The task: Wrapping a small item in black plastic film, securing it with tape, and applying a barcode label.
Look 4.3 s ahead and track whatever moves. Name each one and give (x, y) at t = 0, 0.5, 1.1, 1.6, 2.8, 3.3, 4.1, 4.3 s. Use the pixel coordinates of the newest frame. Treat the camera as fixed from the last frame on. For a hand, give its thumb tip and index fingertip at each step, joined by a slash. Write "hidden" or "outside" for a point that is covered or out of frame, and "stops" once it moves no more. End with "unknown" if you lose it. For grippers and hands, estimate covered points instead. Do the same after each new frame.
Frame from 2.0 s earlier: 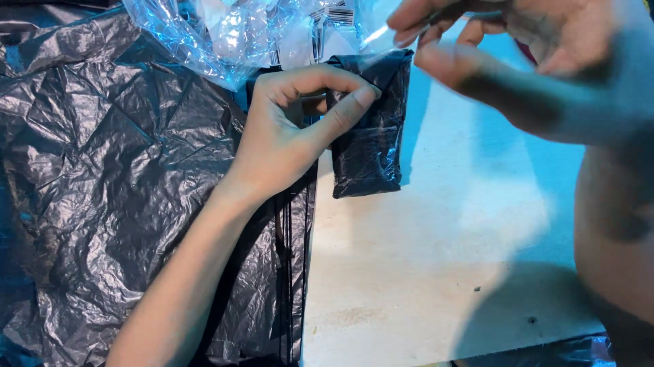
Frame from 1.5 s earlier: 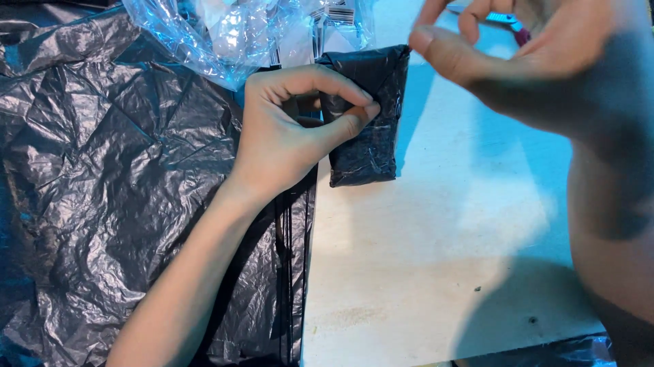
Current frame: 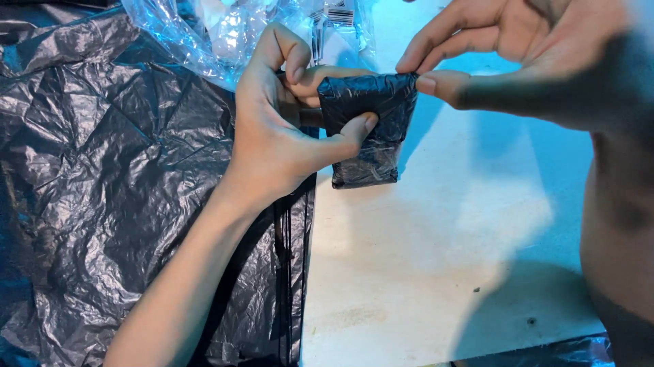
small package wrapped in black plastic: (367, 131) (361, 119) (360, 122) (362, 132) (367, 160) (372, 162) stops
strip of clear tape: hidden (380, 79) (376, 104) (391, 95) (379, 145) (387, 123) (383, 134) (384, 137)
left hand: (371, 117)/(301, 83) (349, 96)/(343, 67) (360, 105)/(357, 60) (345, 108)/(358, 101) (354, 132)/(371, 114) (359, 139)/(379, 111) (359, 135)/(378, 96) (359, 135)/(382, 98)
right hand: (437, 102)/outside (413, 65)/(403, 27) (393, 116)/(372, 54) (399, 102)/(389, 61) (380, 154)/(353, 119) (377, 132)/(382, 115) (381, 126)/(381, 117) (377, 126)/(369, 93)

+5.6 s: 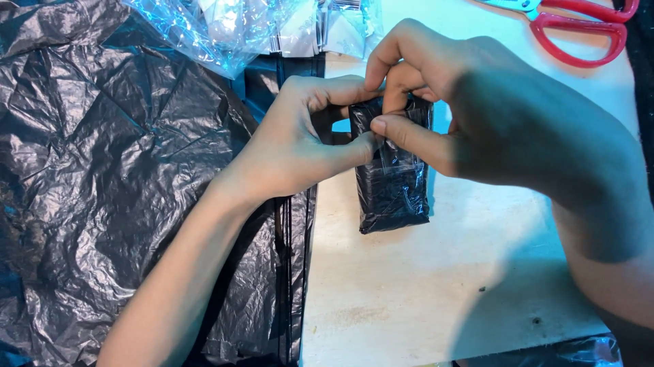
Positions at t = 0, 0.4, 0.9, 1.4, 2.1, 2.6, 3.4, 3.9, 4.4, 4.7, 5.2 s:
small package wrapped in black plastic: (391, 165) (394, 170) (399, 176) (394, 177) (393, 173) (382, 138) (379, 139) (378, 143) (383, 145) (385, 143) (387, 140)
strip of clear tape: (396, 141) (396, 143) (409, 151) (408, 149) hidden hidden hidden hidden hidden hidden hidden
left hand: (374, 136)/(410, 109) (374, 154)/(411, 127) (395, 155)/(411, 104) (387, 154)/(407, 104) (385, 152)/(402, 99) (369, 123)/(376, 70) (371, 117)/(376, 60) (371, 112)/(368, 59) (378, 122)/(372, 74) (379, 124)/(372, 74) (352, 88)/(374, 76)
right hand: (384, 133)/(375, 87) (381, 139)/(383, 87) (396, 140)/(415, 125) (416, 127)/(427, 122) (427, 113)/(436, 76) (405, 146)/(436, 141) (400, 145)/(411, 143) (400, 150)/(418, 152) (394, 151)/(411, 116) (379, 169)/(411, 119) (369, 139)/(360, 83)

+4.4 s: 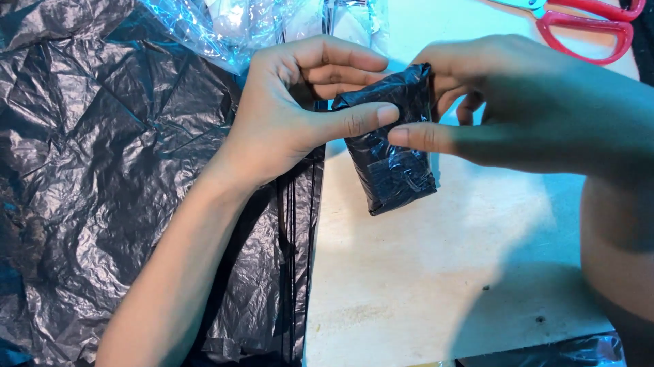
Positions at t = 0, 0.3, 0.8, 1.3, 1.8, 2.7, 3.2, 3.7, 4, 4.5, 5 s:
small package wrapped in black plastic: (390, 141) (392, 139) (395, 136) (399, 151) (405, 157) (405, 148) (407, 157) (430, 110) (435, 113) (450, 110) (445, 108)
left hand: (387, 117)/(382, 68) (388, 119)/(382, 68) (362, 83)/(383, 71) (383, 108)/(390, 75) (389, 117)/(395, 76) (374, 101)/(381, 60) (373, 111)/(386, 70) (356, 87)/(377, 68) (363, 86)/(364, 77) (385, 92)/(386, 73) (378, 78)/(386, 75)
right hand: (401, 147)/(418, 112) (385, 166)/(417, 115) (378, 135)/(368, 78) (412, 134)/(374, 64) (419, 130)/(373, 72) (443, 129)/(379, 67) (443, 146)/(371, 74) (391, 152)/(421, 73) (402, 138)/(457, 75) (406, 133)/(482, 76) (399, 112)/(478, 82)

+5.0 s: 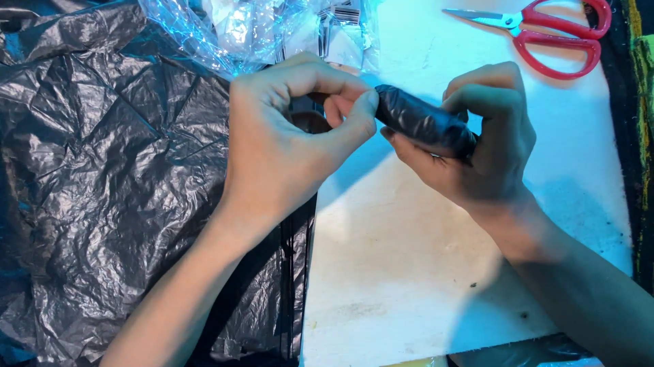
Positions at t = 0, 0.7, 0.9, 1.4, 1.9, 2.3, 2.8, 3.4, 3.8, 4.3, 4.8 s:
small package wrapped in black plastic: (427, 124) (431, 117) (433, 117) (428, 128) (431, 129) (436, 112) (400, 73) (361, 93) (345, 75) (349, 72) (373, 71)
left hand: (368, 98)/(375, 95) (377, 92)/(376, 94) (378, 95)/(375, 94) (371, 108)/(367, 127) (380, 98)/(376, 107) (382, 99)/(375, 67) (351, 92)/(350, 49) (323, 68)/(326, 41) (291, 58)/(296, 46) (303, 64)/(301, 43) (337, 83)/(324, 57)
right hand: (389, 127)/(456, 102) (422, 103)/(458, 98) (426, 106)/(457, 99) (416, 129)/(451, 109) (424, 128)/(456, 111) (435, 114)/(456, 78) (422, 101)/(448, 55) (419, 156)/(435, 29) (436, 107)/(441, 80) (437, 87)/(440, 81) (464, 86)/(468, 62)

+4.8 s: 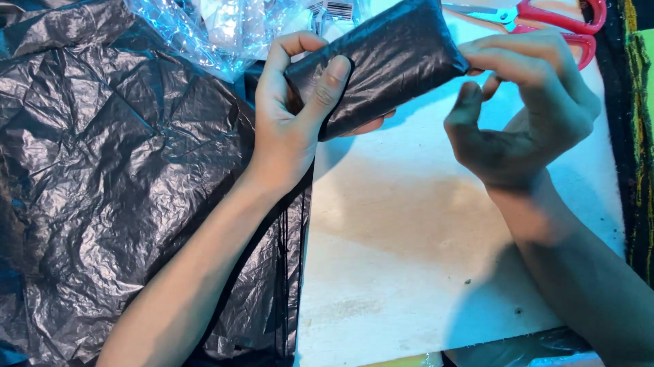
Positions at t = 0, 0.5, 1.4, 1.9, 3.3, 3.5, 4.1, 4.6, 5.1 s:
small package wrapped in black plastic: (376, 67) (383, 69) (397, 107) (361, 136) (365, 145) (363, 144) (362, 153) (356, 138) (376, 126)
left hand: (340, 79)/(326, 53) (353, 88)/(329, 57) (373, 129)/(384, 72) (345, 105)/(381, 84) (375, 125)/(393, 82) (375, 125)/(392, 81) (387, 161)/(393, 135) (376, 127)/(382, 97) (365, 101)/(347, 15)
right hand: (466, 82)/(470, 58) (456, 74)/(471, 69) (454, 78)/(471, 64) (399, 152)/(412, 102) (423, 112)/(420, 89) (421, 105)/(407, 99) (419, 127)/(429, 109) (408, 150)/(414, 100) (406, 119)/(409, 87)

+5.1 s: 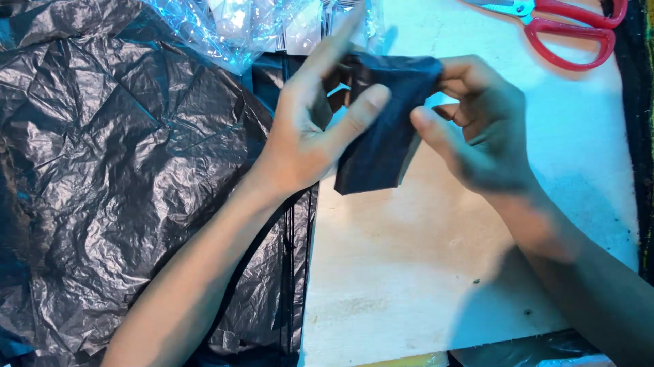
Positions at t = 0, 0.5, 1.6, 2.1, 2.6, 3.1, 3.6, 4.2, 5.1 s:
small package wrapped in black plastic: (385, 122) (404, 122) (391, 91) (380, 72) (405, 93) (395, 104) (414, 129) (411, 153) (400, 144)
left hand: (376, 96)/(358, 6) (394, 122)/(395, 75) (354, 98)/(356, 62) (340, 68)/(328, 1) (374, 97)/(369, 52) (312, 48)/(386, 69) (378, 99)/(383, 100) (380, 112)/(377, 138) (409, 187)/(431, 174)
right hand: (416, 115)/(421, 81) (422, 126)/(420, 98) (383, 178)/(441, 163) (383, 165)/(423, 158) (428, 112)/(445, 62) (425, 115)/(432, 76) (487, 98)/(467, 119) (447, 91)/(449, 133) (455, 113)/(430, 79)

